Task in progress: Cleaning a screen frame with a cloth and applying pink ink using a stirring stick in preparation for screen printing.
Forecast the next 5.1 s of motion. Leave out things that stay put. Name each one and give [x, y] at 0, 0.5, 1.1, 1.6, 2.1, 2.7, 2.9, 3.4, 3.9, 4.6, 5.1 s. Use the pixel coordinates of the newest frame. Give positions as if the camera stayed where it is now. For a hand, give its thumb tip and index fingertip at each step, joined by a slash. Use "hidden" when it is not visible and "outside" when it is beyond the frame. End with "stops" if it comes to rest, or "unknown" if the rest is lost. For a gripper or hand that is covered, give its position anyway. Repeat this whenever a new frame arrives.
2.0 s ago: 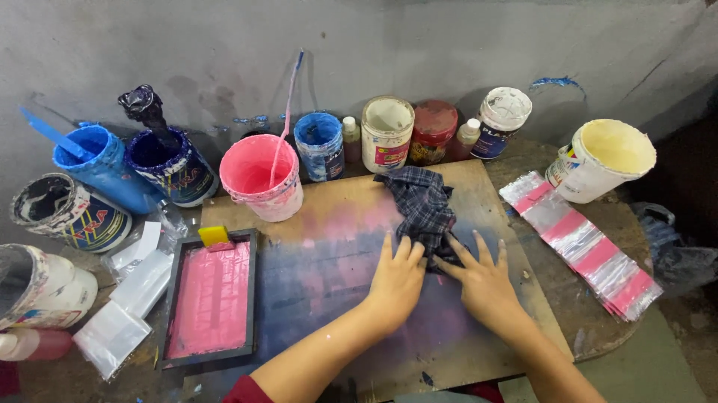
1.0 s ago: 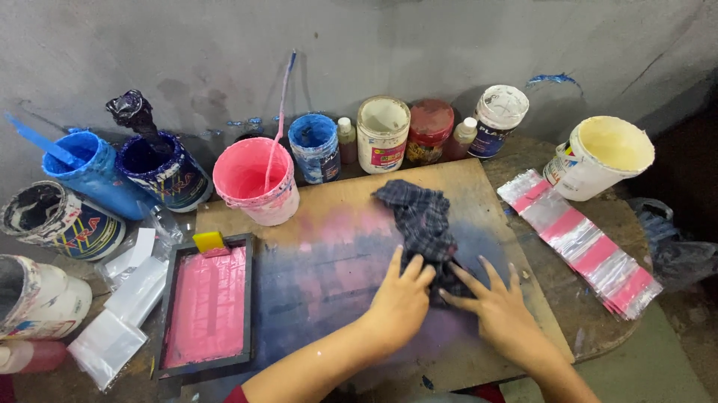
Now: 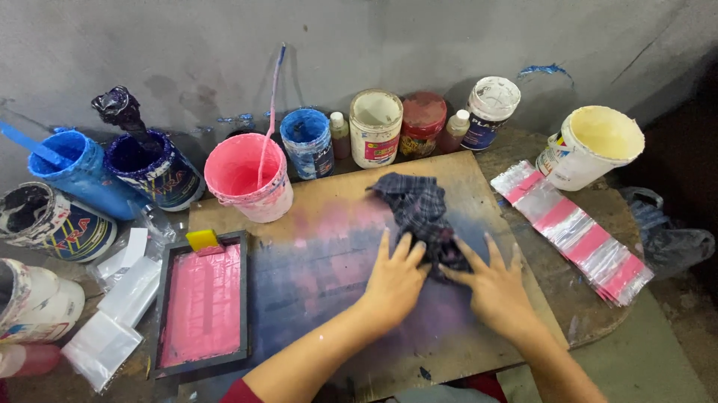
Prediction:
dark plaid cloth: [420, 218] [422, 221] [411, 202] [406, 201] [420, 231] [397, 188] [405, 208] [386, 216] [388, 224] [389, 191] [386, 194]
left hand: [420, 280]/[428, 266] [427, 293]/[430, 271] [406, 263]/[408, 251] [406, 259]/[411, 249] [412, 302]/[411, 308] [379, 245]/[390, 229] [390, 265]/[396, 258] [382, 292]/[374, 270] [403, 301]/[395, 271] [412, 229]/[417, 218] [394, 235]/[405, 223]
right hand: [482, 293]/[441, 270] [480, 307]/[446, 281] [473, 273]/[430, 253] [472, 266]/[427, 243] [493, 307]/[444, 289] [445, 229]/[411, 217] [461, 261]/[423, 255] [411, 274]/[387, 261] [445, 300]/[407, 286] [459, 224]/[430, 213] [467, 238]/[427, 226]

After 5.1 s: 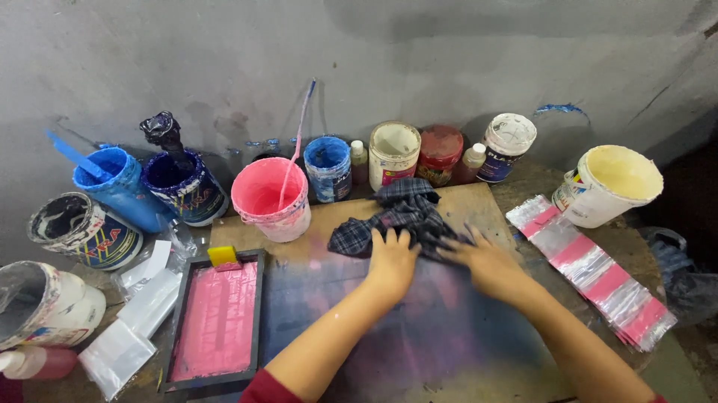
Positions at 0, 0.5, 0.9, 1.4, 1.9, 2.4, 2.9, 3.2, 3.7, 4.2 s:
dark plaid cloth: [399, 219] [408, 242] [394, 206] [399, 214] [399, 204] [401, 207] [408, 213] [401, 203] [404, 206] [409, 219]
left hand: [406, 260]/[418, 249] [424, 310]/[427, 285] [398, 237]/[409, 230] [404, 252]/[412, 250] [412, 231]/[418, 228] [409, 235]/[416, 233] [408, 253]/[417, 252] [404, 234]/[414, 228] [405, 242]/[410, 244] [420, 256]/[419, 262]
right hand: [480, 267]/[440, 252] [487, 299]/[438, 280] [448, 230]/[426, 226] [465, 249]/[441, 251] [461, 235]/[439, 228] [458, 236]/[439, 229] [463, 249]/[443, 240] [461, 233]/[439, 226] [458, 236]/[436, 231] [473, 270]/[448, 255]

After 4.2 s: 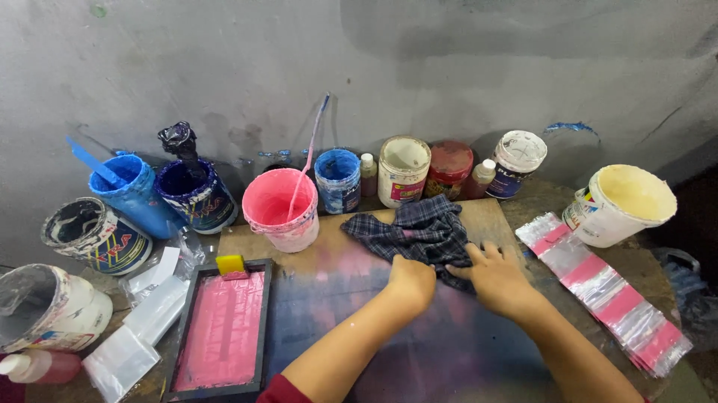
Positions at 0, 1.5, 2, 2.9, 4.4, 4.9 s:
dark plaid cloth: [417, 235] [415, 221] [418, 232] [412, 220] [434, 266] [427, 243]
left hand: [428, 273]/[427, 279] [420, 255]/[431, 250] [423, 280]/[428, 284] [409, 256]/[414, 260] [432, 332]/[434, 328] [420, 293]/[418, 293]
right hand: [482, 289]/[456, 273] [462, 255]/[450, 247] [479, 276]/[458, 277] [454, 248]/[440, 245] [489, 314]/[477, 327] [460, 291]/[453, 290]

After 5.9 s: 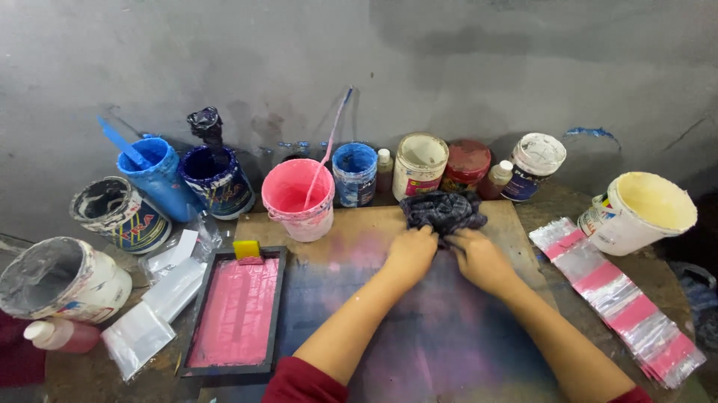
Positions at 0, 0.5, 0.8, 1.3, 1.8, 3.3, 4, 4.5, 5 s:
dark plaid cloth: [441, 213] [402, 268] [396, 281] [398, 241] [379, 309] [104, 361] [123, 349] stops
clear plastic strip: hidden hidden hidden hidden hidden hidden [139, 280] [134, 272] [112, 272]
left hand: [423, 247]/[429, 243] [388, 344]/[391, 338] [378, 337]/[374, 322] [391, 268]/[394, 242] [356, 344]/[352, 326] [121, 347]/[115, 322] [137, 291]/[140, 281] [144, 284]/[141, 285] [122, 287]/[119, 283]
right hand: [451, 246]/[445, 240] [408, 339]/[398, 340] [411, 321]/[401, 321] [418, 261]/[406, 239] [391, 325]/[374, 306] [188, 278]/[182, 274] [139, 277]/[130, 280] [119, 260]/[107, 268] [104, 258]/[82, 265]

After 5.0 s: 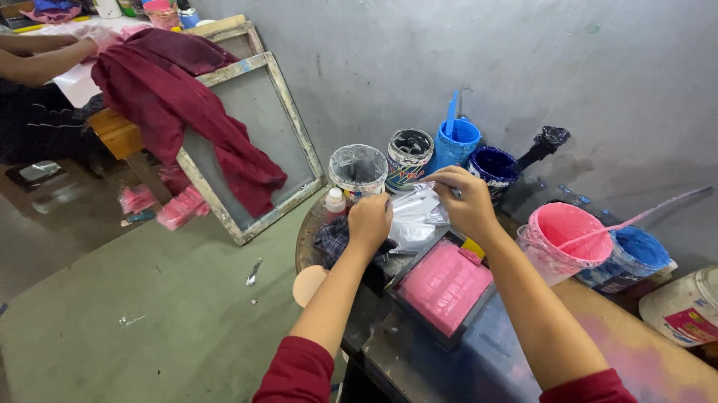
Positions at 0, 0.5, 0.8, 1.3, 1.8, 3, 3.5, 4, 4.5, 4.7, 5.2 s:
clear plastic strip: [408, 195] [488, 214] [599, 259] [638, 390] outside [602, 391] [598, 386] stops
left hand: [389, 207]/[387, 203] [413, 199]/[413, 194] [499, 230]/[502, 225] [564, 327]/[567, 330] [552, 342]/[560, 348] [533, 354]/[539, 337] [531, 356]/[537, 326] [523, 356]/[533, 322] stops
right hand: [433, 186]/[423, 181] [585, 231]/[567, 227] outside/[704, 294] outside outside outside outside outside outside outside/[654, 383] outside/[664, 393]

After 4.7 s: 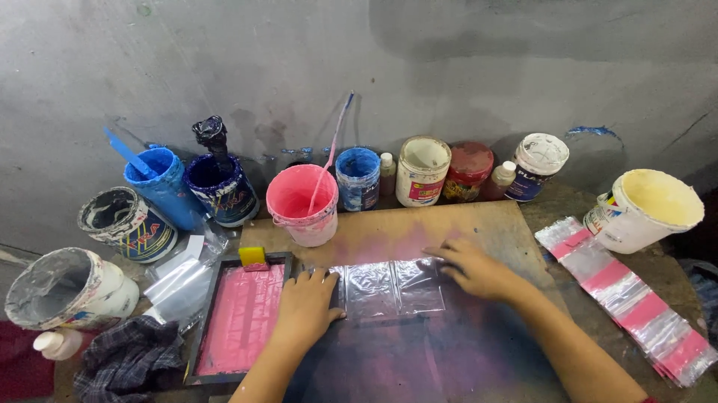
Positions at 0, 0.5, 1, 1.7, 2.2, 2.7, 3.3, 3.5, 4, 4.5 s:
clear plastic strip: [395, 289] [395, 288] [396, 287] [397, 290] [412, 287] stops
black screen frame with pink ink and yellow squeegee: [241, 318] [241, 318] [241, 318] [241, 318] [241, 318] [247, 321] [312, 321] [382, 297] [474, 268] [475, 278]
left hand: [343, 313]/[333, 277] [343, 312]/[333, 276] [338, 312]/[328, 277] [333, 306]/[324, 282] [203, 310]/[207, 300] [203, 337]/[208, 321] [268, 359]/[269, 326] [339, 332]/[336, 302] [442, 301]/[429, 277] [434, 307]/[428, 282]
right hand: [444, 269]/[423, 252] [453, 267]/[434, 250] [469, 280]/[450, 240] [470, 254]/[451, 229] [362, 307]/[343, 281] [297, 309]/[290, 263] [364, 302]/[360, 262] [428, 281]/[425, 247] [512, 242]/[506, 224] [513, 240]/[503, 227]

